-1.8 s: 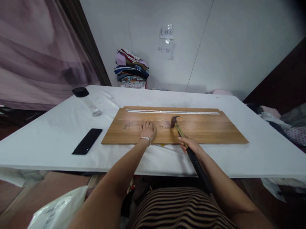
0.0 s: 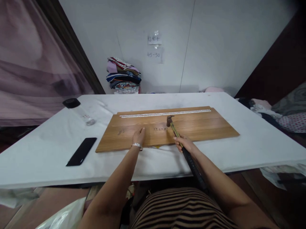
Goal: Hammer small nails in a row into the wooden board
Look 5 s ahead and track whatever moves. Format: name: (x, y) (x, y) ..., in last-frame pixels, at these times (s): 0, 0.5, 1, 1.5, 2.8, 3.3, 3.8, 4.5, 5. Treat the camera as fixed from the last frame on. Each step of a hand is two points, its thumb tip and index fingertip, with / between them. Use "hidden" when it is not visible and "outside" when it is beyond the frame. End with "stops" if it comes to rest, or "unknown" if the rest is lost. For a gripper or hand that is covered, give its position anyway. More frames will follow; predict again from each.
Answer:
claw hammer with yellow and black handle: (183, 146) (190, 146) (196, 134) stops
left hand: (144, 129)/(147, 129) (127, 135)/(129, 133) (122, 133)/(123, 132) (124, 132)/(124, 133) (137, 138)/(137, 137) (139, 141)/(139, 139) (143, 136)/(143, 135) (164, 130)/(164, 131) (166, 127)/(166, 129)
right hand: (172, 138)/(176, 138) (181, 138)/(183, 138) (189, 125)/(191, 128) (192, 125)/(191, 124) (192, 126)/(193, 126) stops

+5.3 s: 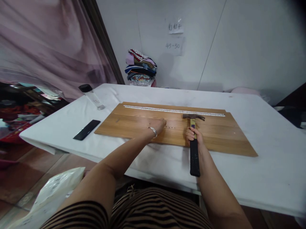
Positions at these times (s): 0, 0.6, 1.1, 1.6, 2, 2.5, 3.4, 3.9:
claw hammer with yellow and black handle: (194, 141) (194, 140) (193, 141) (193, 141) (192, 141) (184, 143) (181, 147) (180, 147)
left hand: (163, 125)/(164, 126) (163, 125)/(165, 126) (165, 125)/(167, 126) (164, 126)/(165, 123) (166, 127)/(165, 127) (166, 126)/(166, 127) (161, 128)/(161, 129) (143, 118)/(142, 117)
right hand: (190, 128)/(193, 131) (189, 127)/(192, 132) (188, 127)/(192, 132) (187, 128)/(192, 132) (186, 128)/(188, 132) (176, 137)/(177, 135) (173, 135)/(174, 139) (172, 136)/(174, 139)

